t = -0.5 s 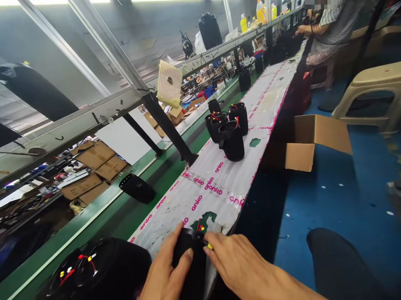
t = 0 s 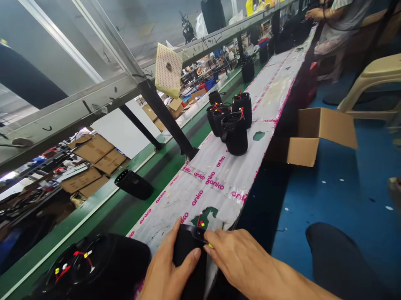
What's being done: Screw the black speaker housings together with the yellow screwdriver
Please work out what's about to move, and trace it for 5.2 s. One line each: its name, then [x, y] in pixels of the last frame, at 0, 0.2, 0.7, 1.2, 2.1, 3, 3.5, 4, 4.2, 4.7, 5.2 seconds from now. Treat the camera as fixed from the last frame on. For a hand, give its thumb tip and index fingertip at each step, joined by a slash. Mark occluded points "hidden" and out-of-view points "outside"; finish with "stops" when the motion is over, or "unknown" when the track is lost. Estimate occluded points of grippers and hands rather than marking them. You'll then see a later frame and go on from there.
black cylindrical speaker housing: [190, 259] [190, 259] [189, 255] [188, 254] [189, 258] [190, 258] [191, 254] [192, 252] [192, 252] [187, 251] [188, 252]
right hand: [212, 248]/[208, 242] [214, 248]/[208, 237] [214, 249]/[208, 245] [206, 245]/[207, 244] [206, 245]/[208, 249] [208, 249]/[209, 245] [216, 249]/[208, 236] [224, 253]/[209, 242] [223, 255]/[209, 244] [207, 244]/[207, 244] [209, 243]/[206, 242]

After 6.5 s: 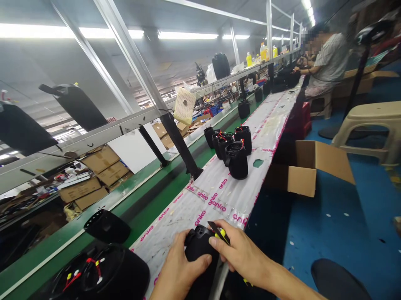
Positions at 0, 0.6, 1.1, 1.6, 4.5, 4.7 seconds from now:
black cylindrical speaker housing: [201, 257] [195, 257] [172, 268] [159, 245] [141, 234] [141, 234]
yellow and black hand tool: [222, 234] [225, 253] [211, 254] [195, 241] hidden hidden
left hand: [204, 253]/[194, 231] [201, 248]/[187, 228] [186, 263]/[164, 229] [167, 267]/[135, 258] outside/[131, 292] [138, 298]/[145, 282]
right hand: [212, 236]/[208, 226] [202, 239]/[208, 228] [193, 250]/[196, 240] [179, 247]/[180, 230] [146, 253]/[158, 213] [152, 256]/[162, 211]

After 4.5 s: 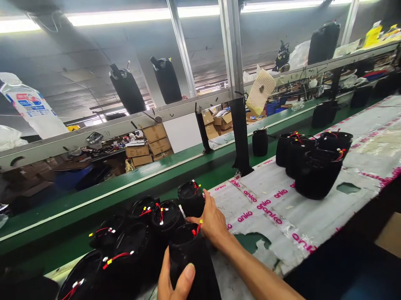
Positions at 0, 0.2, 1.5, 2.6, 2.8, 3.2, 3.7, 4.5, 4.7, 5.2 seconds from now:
yellow and black hand tool: hidden hidden [256, 245] [240, 254] [240, 252] [237, 248] [241, 246] [247, 243] [246, 243] [243, 243]
black cylindrical speaker housing: [193, 265] [204, 271] [221, 247] [220, 252] [219, 251] [218, 250] [227, 258] [232, 255] stops
left hand: [185, 257]/[178, 240] [187, 247]/[188, 239] [229, 239]/[199, 206] [231, 246]/[201, 214] [230, 246]/[199, 215] [229, 244]/[199, 214] [229, 236]/[199, 211] [238, 239]/[210, 208] [237, 239]/[209, 207] [241, 241]/[211, 207]
right hand: [189, 217]/[203, 189] [194, 222]/[207, 189] [263, 252]/[254, 242] [259, 266]/[247, 257] [261, 268]/[245, 249] [253, 263]/[244, 251] unknown

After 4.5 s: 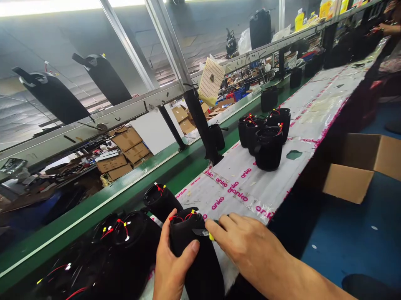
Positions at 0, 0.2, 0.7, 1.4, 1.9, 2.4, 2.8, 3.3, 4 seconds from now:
yellow and black hand tool: [211, 236] [211, 236] [210, 236] [213, 236] [215, 233] [218, 230] [232, 224] [214, 221] [217, 235]
left hand: [198, 236]/[177, 211] [197, 237]/[175, 210] [205, 236]/[178, 210] [200, 241]/[181, 210] [201, 240]/[184, 209] [206, 246]/[189, 207] [197, 244]/[192, 205] [196, 236]/[194, 207] [200, 239]/[193, 207]
right hand: [229, 236]/[209, 228] [232, 238]/[209, 228] [228, 241]/[213, 230] [222, 235]/[215, 235] [231, 229]/[218, 229] [226, 227]/[222, 229] [223, 227]/[221, 224] [210, 228]/[202, 221] [220, 239]/[219, 238]

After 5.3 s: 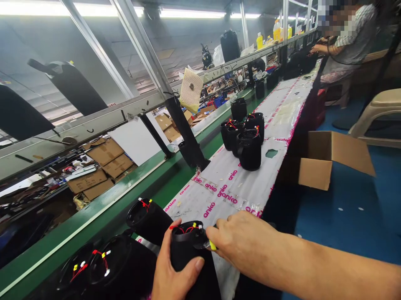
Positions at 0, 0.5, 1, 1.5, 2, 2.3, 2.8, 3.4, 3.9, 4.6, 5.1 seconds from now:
yellow and black hand tool: [212, 245] [208, 244] [213, 256] [200, 253] [196, 257] [198, 260] [193, 255] [211, 227] [208, 223] [224, 242] [225, 247]
black cylindrical speaker housing: [194, 262] [191, 252] [188, 251] [181, 257] [176, 261] [176, 260] [176, 255] [198, 268] [199, 254] [196, 261] [203, 261]
left hand: [201, 253]/[181, 222] [196, 250]/[177, 223] [188, 249]/[175, 222] [179, 246]/[165, 227] [178, 248]/[161, 230] [181, 248]/[159, 231] [180, 245]/[159, 230] [180, 258]/[190, 227] [205, 252]/[189, 226] [185, 242]/[196, 233] [196, 238]/[194, 224]
right hand: [228, 245]/[225, 253] [220, 247]/[220, 250] [212, 246]/[209, 245] [205, 255]/[201, 255] [205, 256]/[198, 260] [207, 256]/[199, 258] [201, 258]/[196, 255] [203, 242]/[206, 242] [205, 229]/[203, 222] [224, 248]/[223, 250] [226, 250]/[226, 252]

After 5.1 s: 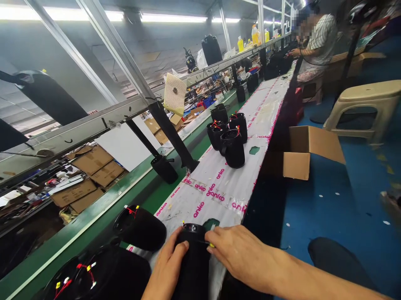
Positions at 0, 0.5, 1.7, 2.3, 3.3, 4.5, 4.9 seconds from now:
yellow and black hand tool: [212, 245] [213, 238] hidden [208, 234] [210, 240] [208, 231] [207, 232]
black cylindrical speaker housing: [192, 262] [197, 255] [199, 251] [191, 252] [200, 252] [196, 250] [197, 249]
left hand: [184, 240]/[183, 227] [205, 248]/[185, 222] [203, 248]/[186, 223] [197, 251]/[186, 223] [202, 256]/[186, 226] [199, 253]/[183, 224] [200, 256]/[186, 224]
right hand: [213, 248]/[213, 249] [214, 241]/[216, 244] [214, 241]/[213, 239] [209, 236]/[214, 237] [214, 245]/[217, 248] [217, 231]/[213, 234] [218, 228]/[214, 232]

